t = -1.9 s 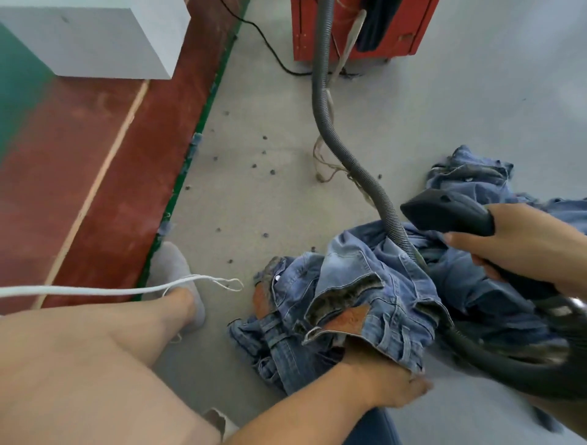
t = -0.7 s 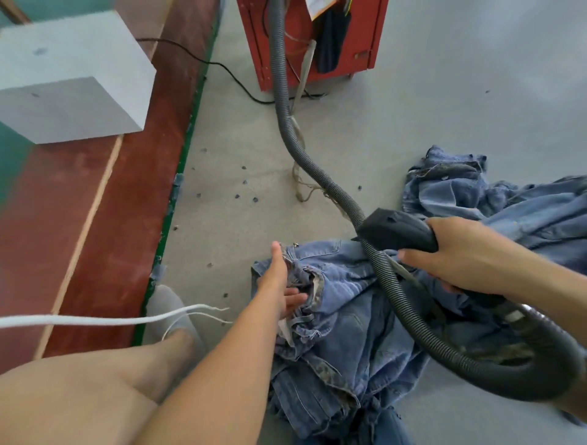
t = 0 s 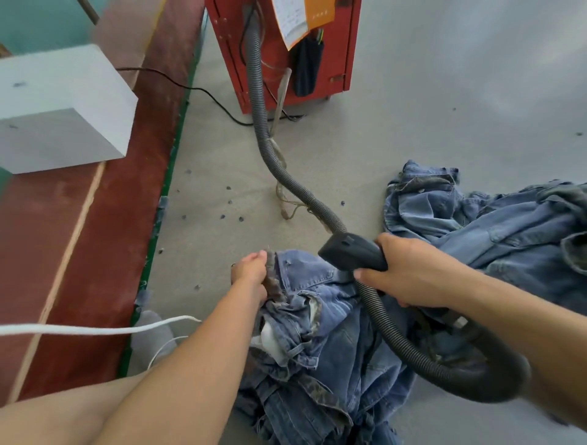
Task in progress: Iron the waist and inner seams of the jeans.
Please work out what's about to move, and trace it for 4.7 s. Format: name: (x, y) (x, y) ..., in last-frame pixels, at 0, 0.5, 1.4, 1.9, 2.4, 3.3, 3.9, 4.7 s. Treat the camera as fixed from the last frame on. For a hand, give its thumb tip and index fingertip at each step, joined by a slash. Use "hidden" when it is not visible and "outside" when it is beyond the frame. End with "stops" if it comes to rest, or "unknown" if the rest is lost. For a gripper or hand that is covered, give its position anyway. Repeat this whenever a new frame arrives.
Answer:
black handheld nozzle with ribbed hose: (362, 255) (389, 268) (391, 287) (394, 279) (395, 296) (388, 298) (378, 272) (384, 253)
blue jeans with camouflage trim: (316, 303) (325, 329) (330, 328) (335, 335) (335, 347) (348, 350) (343, 341) (336, 345)
left hand: (267, 253)/(265, 256) (299, 270)/(328, 284) (305, 278)/(313, 276) (314, 292)/(323, 277) (334, 316)/(342, 293) (326, 324)/(347, 317) (334, 328)/(360, 321) (345, 314)/(352, 306)
right hand: (354, 270)/(372, 257) (386, 284)/(396, 267) (386, 304)/(389, 283) (389, 292)/(405, 287) (391, 309)/(395, 299) (393, 310)/(412, 310) (376, 282)/(387, 288) (373, 258)/(392, 271)

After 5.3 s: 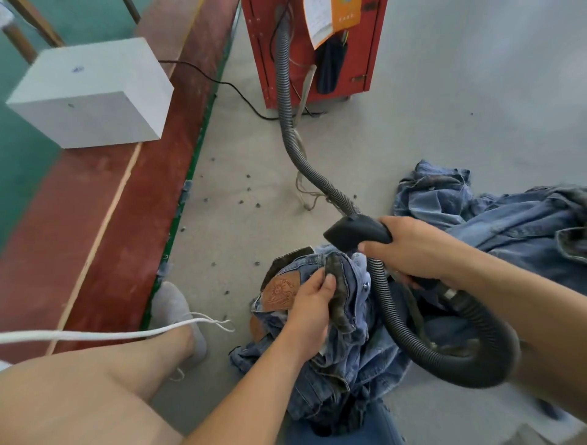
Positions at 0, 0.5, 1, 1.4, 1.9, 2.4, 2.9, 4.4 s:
black handheld nozzle with ribbed hose: (365, 234) (351, 260) (359, 267) (362, 246) (363, 256) (366, 250) (372, 257) (383, 224)
blue jeans with camouflage trim: (339, 312) (328, 315) (335, 311) (330, 293) (331, 294) (336, 298) (338, 299) (340, 296)
left hand: (333, 275)/(345, 267) (351, 307)/(357, 315) (307, 283)/(296, 305) (287, 251)/(288, 249) (298, 241)/(297, 226) (321, 258)/(326, 239) (314, 255)/(316, 236) (319, 298)/(331, 304)
right hand: (360, 245)/(375, 247) (348, 287)/(365, 274) (369, 299)/(372, 284) (366, 276)/(367, 259) (374, 276)/(376, 262) (371, 265)/(375, 253) (377, 273)/(385, 264) (384, 241)/(399, 245)

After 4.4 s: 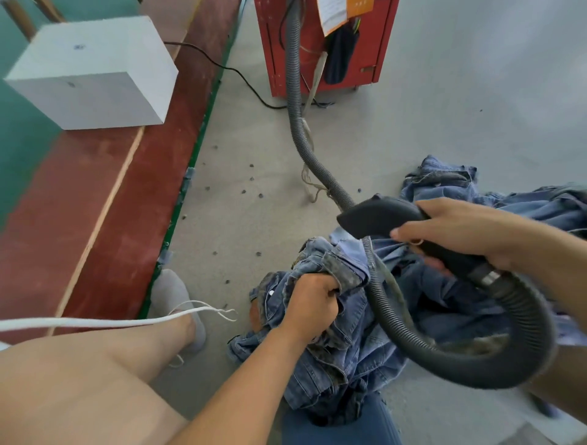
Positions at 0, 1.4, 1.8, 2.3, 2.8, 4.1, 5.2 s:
black handheld nozzle with ribbed hose: (393, 218) (386, 224) (376, 223) (377, 217) (387, 208) (365, 229) (421, 192)
blue jeans with camouflage trim: (344, 289) (342, 289) (339, 289) (335, 293) (331, 276) (323, 276) (330, 263)
left hand: (322, 290)/(334, 297) (312, 255)/(314, 233) (314, 254)/(317, 234) (327, 251)/(330, 233) (330, 265)/(343, 268) (270, 279)/(269, 262) (344, 291)/(335, 267)
right hand: (392, 235)/(408, 239) (393, 242)/(403, 242) (378, 242)/(386, 239) (377, 235)/(390, 241) (379, 230)/(401, 236) (373, 241)/(379, 231) (409, 202)/(420, 194)

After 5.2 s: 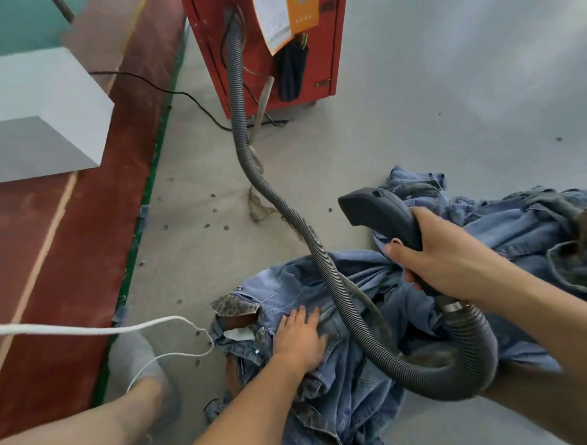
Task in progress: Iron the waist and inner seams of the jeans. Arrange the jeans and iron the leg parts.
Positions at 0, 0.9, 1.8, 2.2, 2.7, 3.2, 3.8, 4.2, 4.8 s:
black handheld nozzle with ribbed hose: (393, 218) outside (323, 187) (340, 216) stops
blue jeans with camouflage trim: (307, 303) (307, 310) (305, 286) (324, 308) (320, 329) (510, 271) (499, 276) stops
blue jeans with camouflage pocket flap: (417, 191) (417, 191) (417, 191) (417, 191) (417, 191) (417, 191) (417, 191) (417, 191) (389, 216)
left hand: (326, 330)/(314, 302) (336, 365)/(322, 322) (272, 252)/(267, 241) (301, 301)/(300, 296) (304, 356)/(322, 341) (316, 326)/(304, 300) (302, 263)/(322, 274) (310, 319)/(317, 325) unknown
right hand: (381, 241)/(392, 232) (419, 11)/(431, 11) (306, 175)/(312, 187) (320, 201)/(328, 216) (304, 317)/(310, 337) (454, 240)/(496, 198) (354, 326)/(339, 317) (398, 266)/(405, 241) (375, 229)/(411, 209)

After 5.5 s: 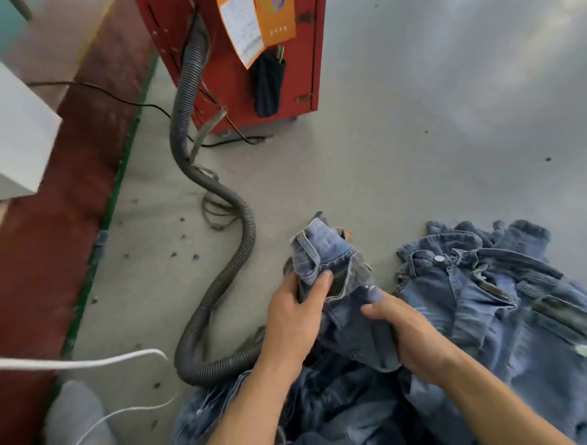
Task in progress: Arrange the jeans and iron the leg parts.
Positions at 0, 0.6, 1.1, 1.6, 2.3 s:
blue jeans with camouflage pocket flap: (341, 289) (280, 347) (280, 362) (277, 363) (326, 317)
left hand: (329, 271)/(326, 262) (253, 382)/(284, 355) (265, 415)/(291, 382) (237, 403)/(275, 376) (175, 374)/(198, 356)
right hand: (357, 306)/(341, 289) (328, 343)/(320, 362) (329, 344)/(325, 368) (343, 346)/(340, 355) (390, 303)/(382, 321)

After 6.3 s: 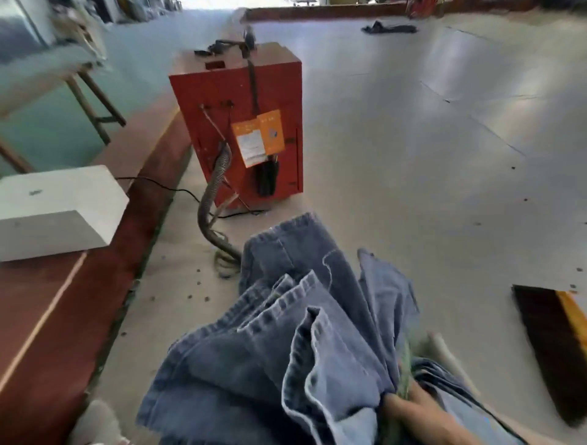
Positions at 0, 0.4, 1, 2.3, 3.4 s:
black handheld nozzle with ribbed hose: hidden (305, 273) (305, 273) (305, 275) (331, 276)
bundle of jeans tied with green strap: hidden hidden hidden (278, 358) (310, 414)

